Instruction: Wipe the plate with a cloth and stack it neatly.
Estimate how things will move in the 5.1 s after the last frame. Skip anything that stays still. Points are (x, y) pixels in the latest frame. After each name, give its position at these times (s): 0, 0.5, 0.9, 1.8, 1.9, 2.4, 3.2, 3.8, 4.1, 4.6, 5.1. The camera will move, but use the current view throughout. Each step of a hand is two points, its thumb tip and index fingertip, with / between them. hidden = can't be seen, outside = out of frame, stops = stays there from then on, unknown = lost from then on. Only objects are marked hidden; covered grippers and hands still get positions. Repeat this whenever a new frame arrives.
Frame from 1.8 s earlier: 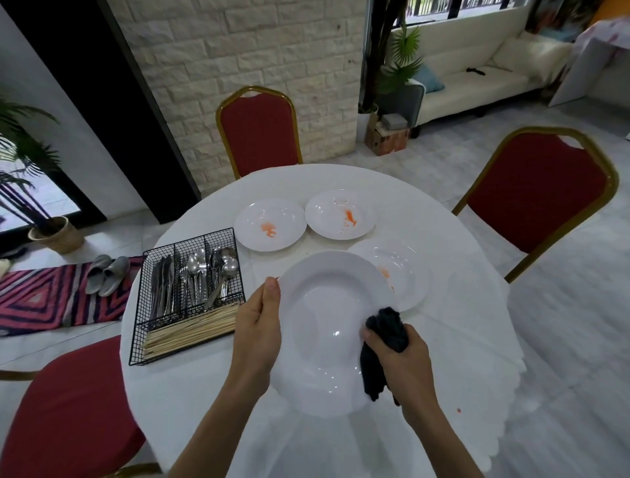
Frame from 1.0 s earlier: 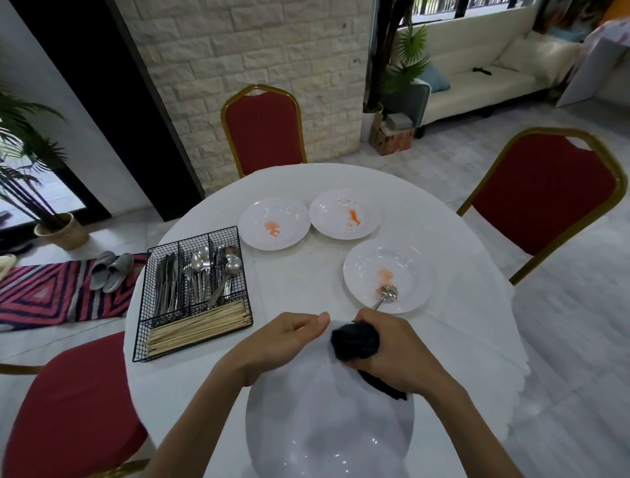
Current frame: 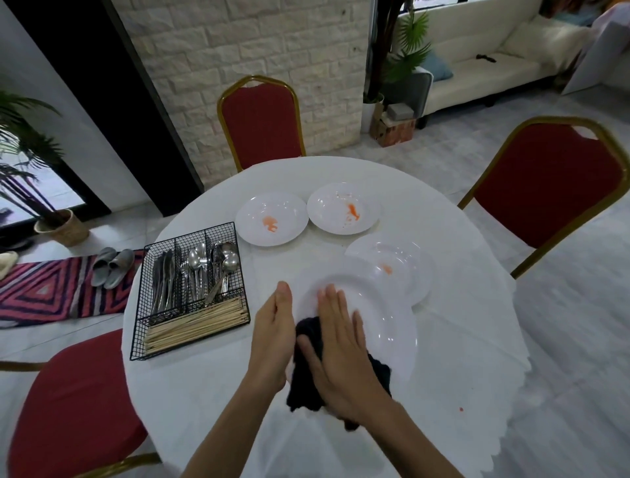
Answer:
white plate: (349, 330) (311, 341) (260, 332) (266, 375) (263, 381) (266, 389) stops
dark cloth: (330, 375) (376, 367) (320, 374) (315, 421) (316, 427) (368, 396) (508, 367) (423, 314) (417, 351) (397, 328) (355, 318)
metal spoon: (377, 299) (377, 299) (377, 299) (377, 299) (377, 299) (377, 299) (397, 296) (426, 336) (391, 356) (370, 349) (348, 317)
left hand: (284, 282)/(305, 285) (242, 302)/(264, 309) (182, 316)/(198, 310) (216, 353)/(227, 360) (216, 358)/(227, 366) (260, 324)/(266, 322) (390, 306)/(393, 311) (428, 345)/(434, 353) (377, 344)/(380, 352) (353, 350)/(360, 363) (341, 331)/(346, 343)
right hand: (303, 335)/(324, 289) (378, 332)/(381, 339) (337, 324)/(315, 335) (307, 389)/(313, 401) (307, 393)/(313, 404) (377, 360)/(372, 367) (543, 351)/(499, 343) (422, 310)/(418, 302) (409, 368)/(407, 353) (381, 320)/(383, 313) (366, 294)/(350, 297)

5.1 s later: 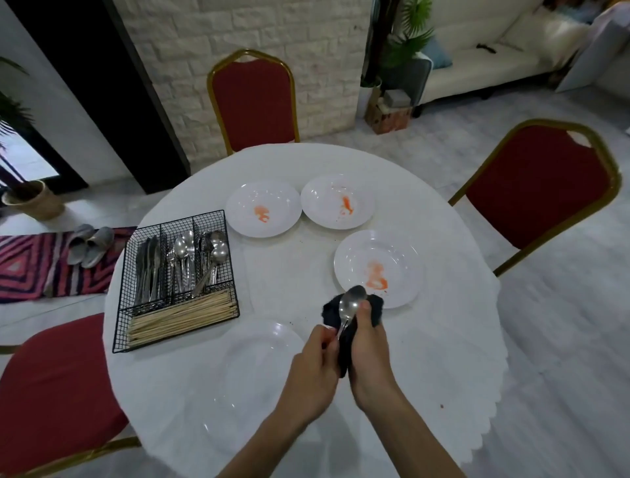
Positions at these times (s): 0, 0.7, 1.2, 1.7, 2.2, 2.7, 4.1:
dark cloth: (349, 323) (373, 332) (332, 364) (302, 381) (296, 392) (302, 400) (304, 375)
metal spoon: (344, 323) (330, 352) (333, 381) (309, 390) (276, 361) (283, 364) (179, 311)
left hand: (336, 337)/(340, 349) (317, 352)/(321, 366) (325, 370)/(329, 386) (285, 338)/(285, 349) (266, 337)/(259, 342) (269, 347)/(270, 357) (182, 317)/(183, 316)
right hand: (362, 300)/(345, 301) (371, 319)/(374, 314) (337, 345)/(328, 340) (299, 358)/(294, 366) (288, 368)/(285, 380) (294, 372)/(289, 384) (299, 358)/(295, 373)

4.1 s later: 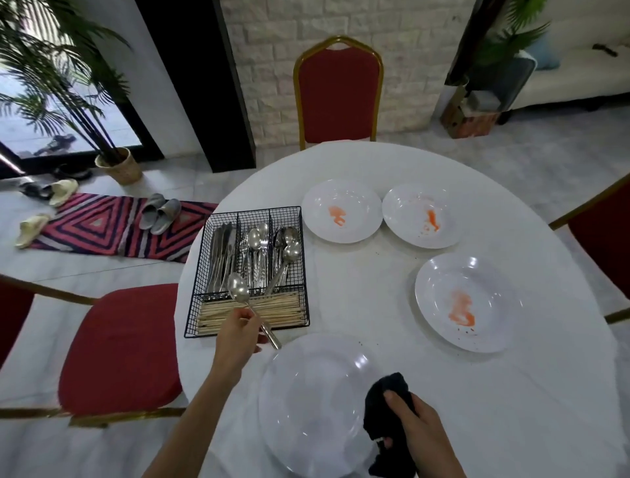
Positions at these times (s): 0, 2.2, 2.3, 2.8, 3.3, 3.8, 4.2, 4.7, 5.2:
dark cloth: (390, 422) (407, 429) (412, 436) outside outside (402, 402) (455, 380) (399, 441) (403, 430)
white plate: (468, 303) (468, 303) (468, 303) (465, 301) (440, 330) (409, 379) (437, 402) (448, 432) (443, 434)
left hand: (256, 318)/(257, 317) (324, 298)/(322, 304) (342, 309)/(341, 315) (433, 314)/(425, 329) (412, 329)/(410, 327) (359, 318)/(372, 330) (387, 325)/(387, 356) (405, 340)/(398, 373) (397, 341)/(394, 374)
right hand: (385, 399)/(378, 417) (407, 417)/(396, 417) (410, 410)/(400, 418) (488, 475)/(473, 474) (552, 468)/outside (372, 419)/(361, 384) (426, 382)/(431, 345) (416, 387)/(426, 385) (416, 373)/(422, 371)

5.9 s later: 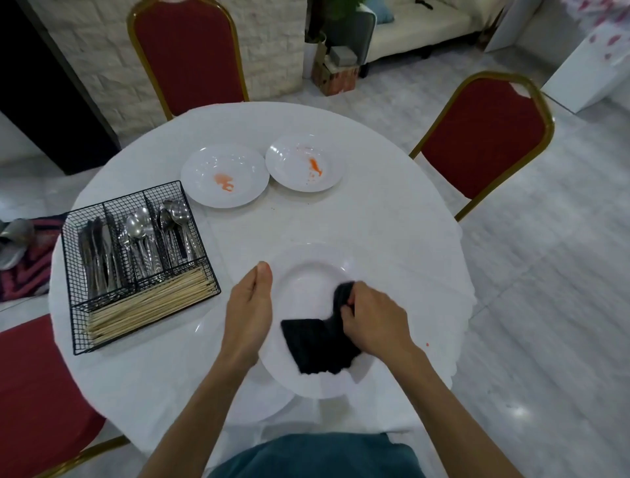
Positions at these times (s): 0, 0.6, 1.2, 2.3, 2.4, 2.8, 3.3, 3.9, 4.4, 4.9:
dark cloth: (323, 335) (315, 387) (308, 330) (303, 311) (302, 286) (294, 340) (335, 299) (345, 311) (296, 323) (305, 298)
white plate: (317, 320) (315, 299) (318, 301) (305, 305) (314, 317) (302, 304) (305, 332) (304, 292) (286, 326) (296, 318)
left hand: (266, 261)/(280, 280) (255, 240)/(265, 259) (253, 243)/(265, 270) (251, 246)/(259, 280) (254, 253)/(259, 286) (238, 248)/(246, 282) (245, 258)/(253, 277) (234, 267)/(240, 266) (257, 253)/(272, 280) (277, 249)/(293, 283)
right hand: (347, 302)/(352, 299) (292, 350)/(294, 342) (268, 340)/(265, 326) (270, 333)/(263, 298) (300, 308)/(290, 270) (286, 375)/(282, 360) (319, 283)/(344, 246) (353, 281)/(349, 287) (297, 347)/(302, 336) (308, 276)/(306, 260)

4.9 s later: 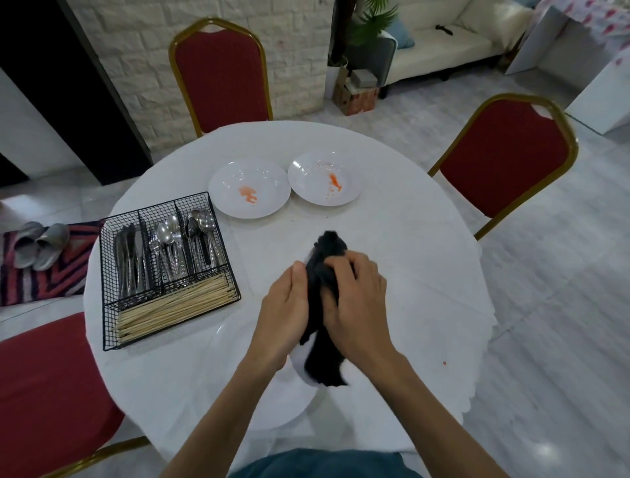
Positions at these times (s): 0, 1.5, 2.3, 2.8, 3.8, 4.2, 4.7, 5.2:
dark cloth: (324, 306) (337, 330) (349, 337) (337, 314) (318, 308) (378, 364) (366, 333) (322, 331)
white plate: (317, 320) (298, 297) (318, 338) (313, 316) (328, 327) (340, 372) (334, 333) (337, 350)
left hand: (300, 257)/(313, 290) (235, 249)/(259, 253) (258, 274)/(273, 275) (248, 264)/(259, 273) (274, 266)/(306, 279) (295, 287)/(307, 292) (269, 275)/(284, 283) (284, 287)/(315, 293)
right hand: (328, 283)/(326, 269) (339, 325)/(344, 289) (349, 302)/(349, 311) (335, 313)/(335, 286) (305, 306)/(303, 278) (371, 300)/(369, 309) (364, 297)/(368, 281) (310, 311)/(302, 288)

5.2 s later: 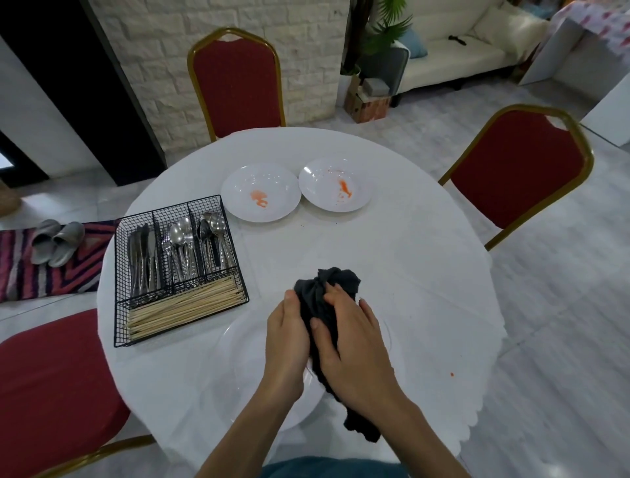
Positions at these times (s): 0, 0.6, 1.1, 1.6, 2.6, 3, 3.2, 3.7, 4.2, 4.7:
dark cloth: (330, 335) (373, 367) (373, 363) (334, 340) (469, 349) (377, 302) (362, 331) (411, 338) (468, 353) (454, 272)
white plate: (345, 355) (352, 392) (333, 362) (355, 364) (398, 338) (366, 314) (368, 327) (365, 344) stops
white plate: (336, 184) (336, 184) (336, 184) (336, 184) (336, 184) (336, 184) (336, 184) (336, 184) (339, 193) (365, 272)
left hand: (293, 290)/(323, 297) (308, 302)/(321, 316) (276, 293)/(293, 303) (293, 295)/(323, 304) (355, 265)/(353, 288) (341, 265)/(346, 271) (332, 283)/(336, 288) (353, 216)/(347, 226) (342, 217)/(344, 218) (335, 254)/(344, 254)
right hand: (319, 315)/(311, 292) (360, 304)/(358, 310) (372, 310)/(370, 305) (321, 338)/(321, 302) (469, 289)/(459, 290) (386, 313)/(383, 309) (367, 362)/(360, 342) (408, 331)/(416, 336) (465, 340)/(469, 347) (455, 256)/(460, 257)

